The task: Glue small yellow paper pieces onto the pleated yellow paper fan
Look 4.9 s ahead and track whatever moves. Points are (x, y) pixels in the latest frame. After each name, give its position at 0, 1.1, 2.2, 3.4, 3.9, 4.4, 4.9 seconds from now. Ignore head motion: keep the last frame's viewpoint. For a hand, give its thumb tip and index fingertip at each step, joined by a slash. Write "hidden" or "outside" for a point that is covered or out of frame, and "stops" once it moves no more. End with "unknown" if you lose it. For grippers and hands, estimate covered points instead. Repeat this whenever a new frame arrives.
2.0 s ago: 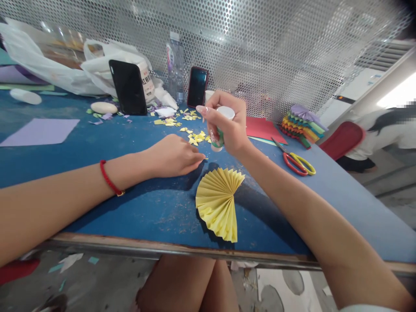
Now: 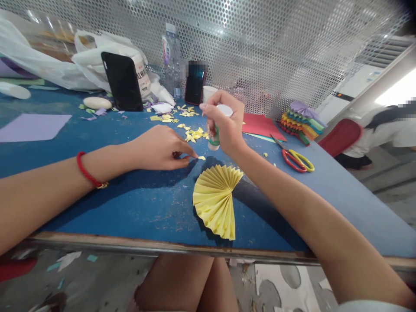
green and white glue stick: (218, 128) (202, 140) (215, 130) (232, 168) (228, 168) (227, 167) (229, 170)
small yellow paper piece: (202, 158) hidden (203, 157) (206, 164) (207, 167) (207, 169) (207, 170)
left hand: (188, 158)/(195, 160) (184, 158)/(193, 162) (197, 154)/(198, 156) (201, 157)/(201, 161) (199, 163)/(202, 167) (199, 164)/(201, 168) (201, 167)/(202, 171)
right hand: (198, 105)/(209, 115) (180, 120)/(193, 130) (190, 98)/(203, 116) (218, 163)/(215, 162) (225, 166)/(218, 165) (223, 165)/(214, 162) (222, 168)/(217, 171)

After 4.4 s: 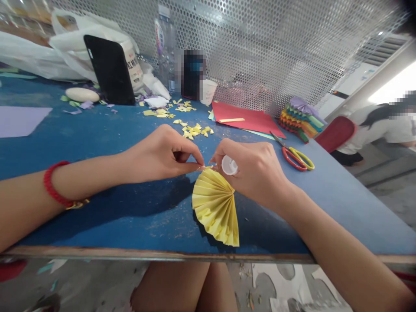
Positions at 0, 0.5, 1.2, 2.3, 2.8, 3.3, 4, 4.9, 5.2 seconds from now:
green and white glue stick: (229, 166) (232, 169) (241, 179) (227, 189) (226, 190) (225, 192) (248, 204) (229, 196) (226, 203)
pleated yellow paper fan: (216, 205) (216, 205) (216, 205) (214, 215) (213, 215) (214, 216) (217, 208) (208, 192) (211, 179)
small yellow paper piece: (208, 167) (208, 169) (209, 193) (202, 202) (201, 202) hidden hidden hidden hidden
left hand: (199, 162)/(201, 166) (202, 166)/(202, 169) (195, 197)/(223, 154) (192, 195)/(200, 179) (189, 196)/(194, 195) (192, 198)/(196, 197) (187, 201)/(188, 200) (187, 202)/(189, 211) (189, 199)/(189, 211)
right hand: (225, 163)/(216, 160) (225, 166)/(219, 170) (224, 182)/(222, 188) (219, 192)/(212, 198) (218, 194)/(212, 200) (217, 192)/(209, 194) (240, 233)/(210, 204) (213, 203)/(203, 202) (211, 204)/(200, 209)

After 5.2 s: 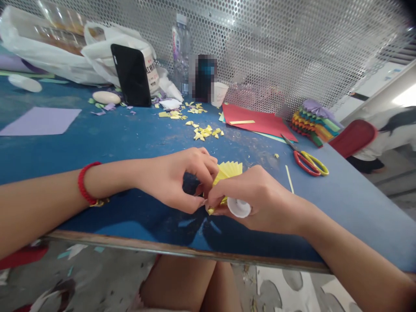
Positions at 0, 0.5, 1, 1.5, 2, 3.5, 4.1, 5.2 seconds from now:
green and white glue stick: (239, 206) (248, 216) (270, 185) (260, 187) (264, 185) (262, 182) (265, 177) (263, 189)
pleated yellow paper fan: (224, 182) (227, 184) (225, 177) (226, 179) (227, 181) (234, 184) (237, 186) (240, 196)
left hand: (203, 200)/(203, 211) (212, 189)/(201, 201) (217, 179)/(201, 177) (213, 182)/(200, 181) (212, 178)/(199, 179) (219, 195)/(228, 195) (215, 175)/(223, 177) (215, 190)/(212, 190)
right hand: (223, 206)/(213, 209) (237, 208)/(227, 224) (248, 187)/(239, 184) (250, 192)/(239, 195) (249, 189)/(246, 192) (253, 187)/(245, 192) (255, 181)/(235, 175) (246, 202)/(237, 199)

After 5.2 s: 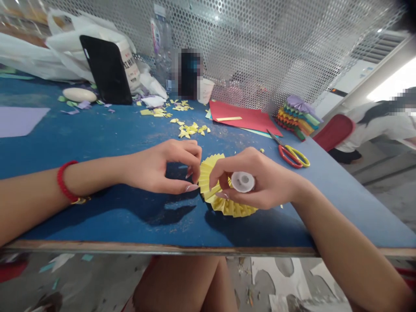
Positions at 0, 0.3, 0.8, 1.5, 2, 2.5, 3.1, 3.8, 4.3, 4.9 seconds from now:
green and white glue stick: (242, 181) (243, 159) (238, 160) (238, 159) (237, 154) (248, 140) (198, 106) (200, 122) (211, 111) (228, 93)
small yellow paper piece: hidden hidden hidden (180, 129) (186, 140) (194, 153) (194, 156) (191, 155) (192, 154) hidden
left hand: (197, 185)/(194, 185) (152, 84)/(184, 94) (155, 92)/(143, 113) (177, 134)/(182, 123) (192, 150)/(196, 155) (191, 152)/(195, 151) (189, 153)/(187, 159) (186, 158)/(179, 163) (182, 163)/(195, 160) (188, 193)/(210, 161)
right hand: (226, 194)/(216, 192) (227, 162)/(226, 163) (229, 161)/(225, 159) (228, 161)/(224, 157) (230, 157)/(227, 154) (233, 140)/(235, 141) (167, 49)/(192, 89) (170, 75)/(195, 105) (192, 51)/(210, 90) (216, 26)/(233, 65)

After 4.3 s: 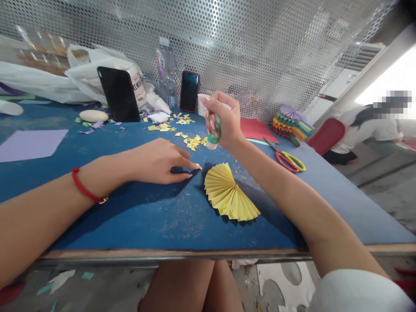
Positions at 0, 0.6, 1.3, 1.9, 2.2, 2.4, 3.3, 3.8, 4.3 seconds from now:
green and white glue stick: (215, 129) (229, 116) (227, 120) (229, 115) (227, 117) (225, 121) (221, 122) (221, 125) (222, 121)
small yellow paper piece: (198, 166) hidden hidden hidden hidden hidden (191, 161) (192, 162) (198, 166)
left hand: (189, 175)/(201, 171) (197, 202)/(215, 172) (196, 197)/(213, 168) (200, 184)/(212, 162) (200, 175)/(211, 160) (198, 171)/(210, 161) (190, 136)/(184, 145) (198, 165)/(184, 166) (205, 170)/(195, 167)
right hand: (200, 86)/(213, 112) (219, 69)/(232, 95) (218, 63)/(227, 98) (217, 65)/(232, 94) (211, 69)/(225, 99) (207, 74)/(220, 104) (202, 90)/(217, 108) (195, 90)/(214, 111) (196, 84)/(213, 107)

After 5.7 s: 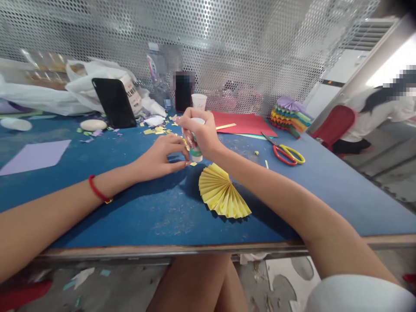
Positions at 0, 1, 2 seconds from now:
right hand: (172, 118)/(188, 131) (167, 131)/(185, 140) (172, 114)/(194, 129)

